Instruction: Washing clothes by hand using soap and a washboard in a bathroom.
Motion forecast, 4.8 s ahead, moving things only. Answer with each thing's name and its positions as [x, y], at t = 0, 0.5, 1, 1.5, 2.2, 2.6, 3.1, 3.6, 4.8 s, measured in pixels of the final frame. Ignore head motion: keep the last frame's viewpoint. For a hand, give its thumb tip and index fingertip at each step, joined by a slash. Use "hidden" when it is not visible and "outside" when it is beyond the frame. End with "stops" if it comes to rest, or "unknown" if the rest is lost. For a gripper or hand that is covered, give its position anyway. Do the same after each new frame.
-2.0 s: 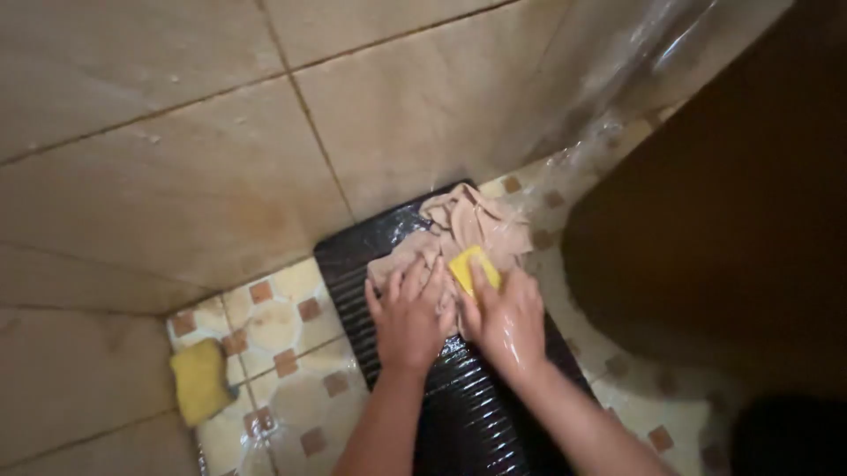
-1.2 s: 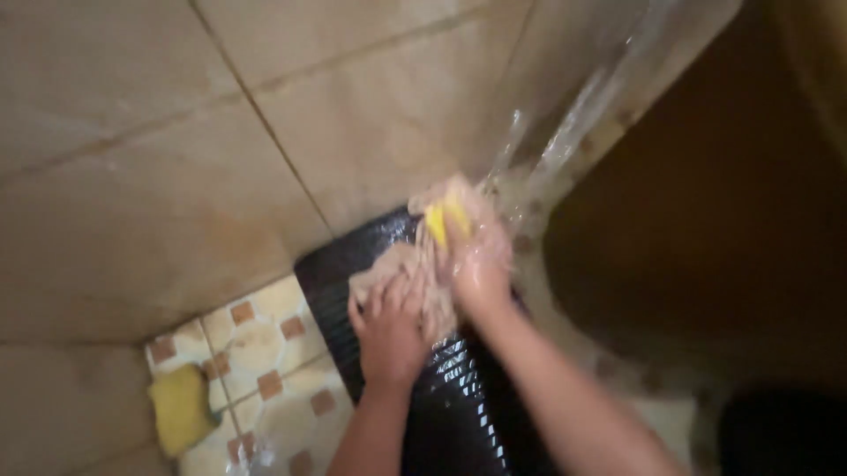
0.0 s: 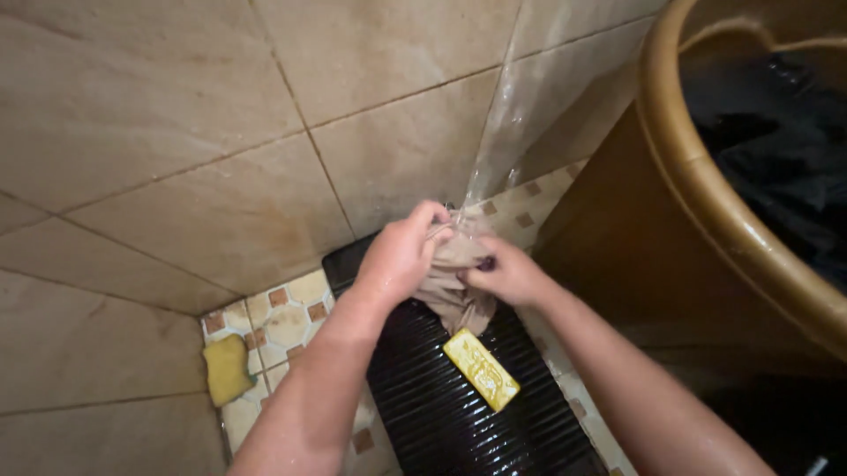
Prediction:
beige shorts: [457, 275] [460, 256] [453, 263] [465, 279] [481, 282] [462, 218] [422, 285] [443, 147] [428, 290]
left hand: [446, 228]/[441, 216] [451, 245]/[451, 237] [445, 330]/[464, 304] [483, 346]/[501, 309] [412, 185]/[417, 163] [365, 145]/[349, 115] [366, 334]/[336, 285] [321, 167]/[312, 156] [413, 311]/[389, 271]
right hand: [462, 281]/[455, 249] [459, 302]/[472, 252] [456, 368]/[460, 304] [475, 417]/[497, 343] [555, 309]/[570, 273] [601, 128]/[577, 126] [524, 284]/[508, 290] [574, 88]/[514, 87] [446, 335]/[458, 287]

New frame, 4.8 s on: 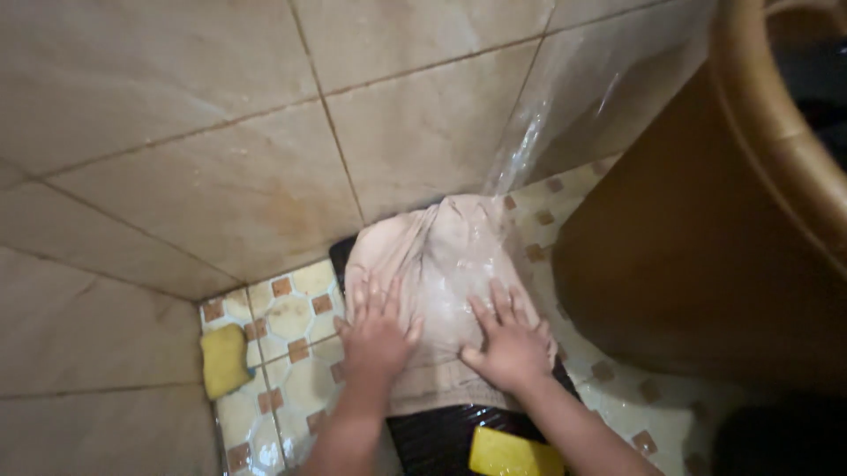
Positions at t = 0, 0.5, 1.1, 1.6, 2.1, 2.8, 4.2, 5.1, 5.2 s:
beige shorts: [437, 297] [443, 314] [437, 310] [445, 295] [466, 315] [438, 320] [433, 302] [432, 295] [437, 287]
yellow soap bar: [516, 455] [516, 455] [516, 455] [516, 455] [497, 453] [455, 296] [445, 263] [440, 246] [455, 293]
left hand: [420, 321]/[394, 276] [439, 314]/[410, 250] [439, 279]/[409, 227] [476, 372]/[460, 310] [486, 331]/[468, 278] [427, 304]/[409, 263] [432, 311]/[403, 258] [435, 300]/[408, 253] [435, 298]/[407, 251]
right hand: [457, 350]/[470, 295] [474, 346]/[473, 290] [449, 283]/[468, 237] [488, 395]/[495, 342] outside/[517, 439] [452, 323]/[450, 292] [438, 284]/[440, 255] [430, 260]/[437, 235] [444, 315]/[449, 282]

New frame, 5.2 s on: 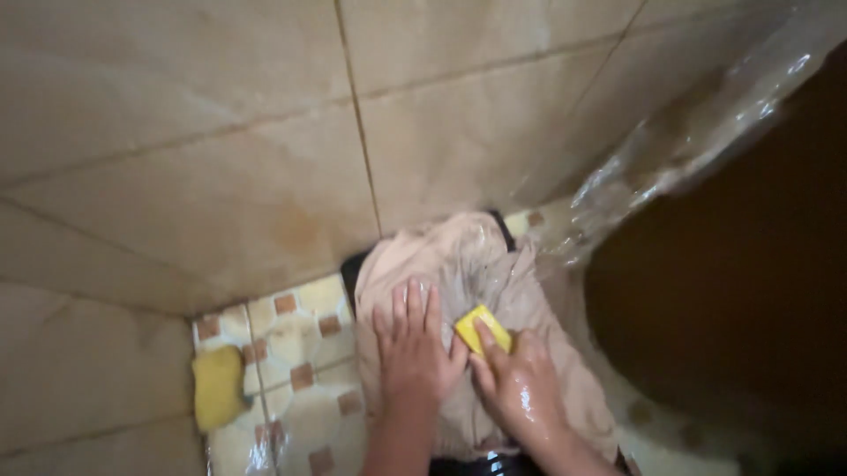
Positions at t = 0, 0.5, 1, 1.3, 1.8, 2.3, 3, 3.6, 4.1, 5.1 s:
beige shorts: [463, 324] [465, 327] [465, 327] [457, 327] [460, 330] [458, 332] [459, 320] [465, 338] [463, 323] [464, 342]
yellow soap bar: [483, 332] [491, 349] [489, 351] [461, 263] [467, 272] [471, 303] [478, 326] [462, 240] [472, 230] [463, 263]
left hand: [460, 337]/[430, 282] [461, 343]/[433, 290] [457, 342]/[431, 291] [460, 345]/[431, 294] [453, 346]/[427, 292] [457, 348]/[429, 292] [456, 338]/[426, 286] [458, 349]/[429, 292] [455, 344]/[431, 291] [453, 356]/[425, 300]
right hand: [473, 361]/[480, 323] [476, 371]/[483, 334] [477, 369]/[481, 332] [452, 282]/[458, 253] [458, 291]/[465, 261] [465, 327]/[469, 290] [476, 350]/[479, 317] [454, 262]/[465, 234] [464, 265]/[474, 242] [455, 285]/[461, 255]

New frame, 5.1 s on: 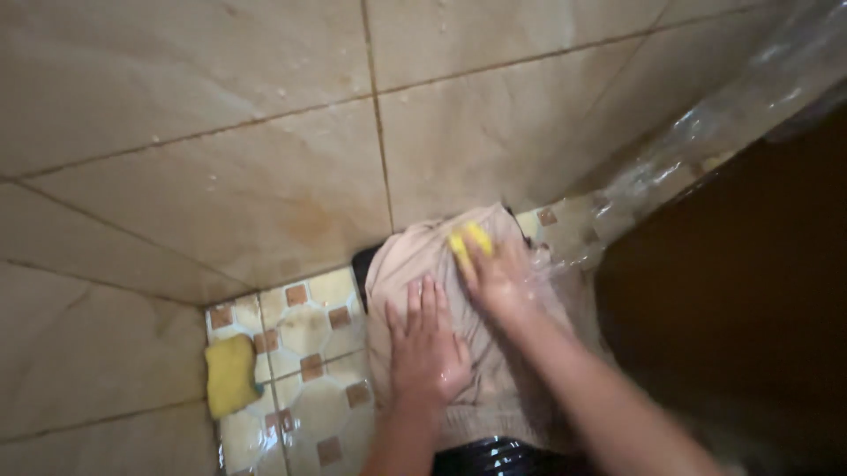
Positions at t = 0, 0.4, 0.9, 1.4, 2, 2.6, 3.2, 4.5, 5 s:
beige shorts: [470, 324] [472, 310] [470, 307] [471, 309] [473, 322] [469, 319] [525, 312] [567, 282] [552, 274]
yellow soap bar: [471, 246] [488, 316] [499, 328] [495, 330] [510, 331] [538, 293] outside stops
left hand: [458, 337]/[432, 281] [462, 329]/[438, 274] [460, 334]/[433, 277] [462, 332]/[436, 275] [459, 330]/[437, 279] [459, 366]/[470, 341] [488, 213]/[496, 200] [512, 237]/[581, 229] [577, 291]/[482, 233]
right hand: [463, 268]/[470, 239] [477, 314]/[479, 282] [485, 329]/[487, 293] [481, 327]/[483, 292] [498, 323]/[504, 292] [533, 317]/[544, 279] [506, 426]/[575, 335] [601, 283]/[532, 265] [559, 274]/[538, 227]

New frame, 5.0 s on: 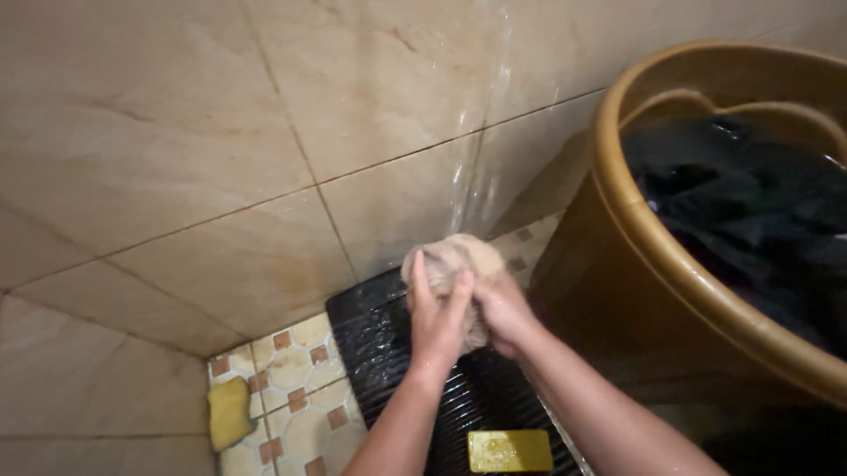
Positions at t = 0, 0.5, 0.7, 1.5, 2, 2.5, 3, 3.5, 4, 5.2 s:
beige shorts: [457, 275] [449, 304] [451, 300] [456, 276] [459, 282] [449, 291] [445, 264] [497, 272] outside hidden
black garment: hidden hidden hidden hidden hidden hidden hidden hidden outside [782, 234]
left hand: [471, 283]/[412, 256] [427, 270]/[442, 275] [413, 258]/[449, 249] [473, 295]/[396, 262] [466, 272]/[440, 267] [427, 256]/[463, 256] [450, 249]/[438, 256] [498, 267]/[483, 263] outside [770, 221]/[747, 165]
right hand: [457, 273]/[445, 247] [445, 302]/[433, 269] [479, 282]/[474, 262] [477, 269]/[467, 225] [473, 246]/[457, 250] [442, 267]/[452, 225] [461, 251]/[464, 235] [508, 269]/[511, 257] outside [770, 225]/[803, 160]

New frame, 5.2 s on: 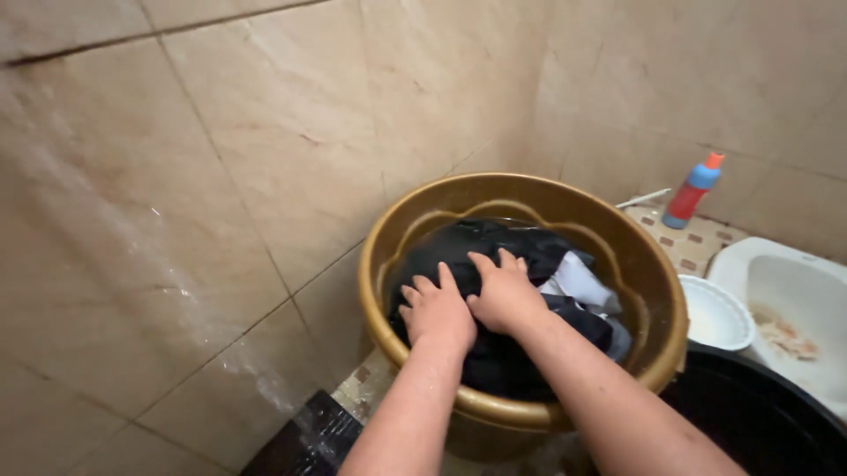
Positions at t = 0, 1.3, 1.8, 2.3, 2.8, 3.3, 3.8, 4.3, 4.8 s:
black garment: [476, 311] [243, 279] [192, 386] [234, 394] [238, 439] [299, 407] [305, 454] [331, 408] outside
left hand: [469, 302]/[443, 266] [23, 162]/[23, 141] [192, 369]/[227, 338] [221, 423]/[236, 405] [178, 453]/[219, 432] [248, 475]/[274, 460] [257, 469]/[272, 454] [277, 455]/[299, 454] outside/[286, 468]
right hand: [471, 305]/[472, 251] [393, 263]/[392, 256] [132, 360]/[123, 361] [302, 408]/[277, 363] outside outside [334, 426]/[313, 419] [301, 468]/[295, 457] [352, 444]/[347, 413]

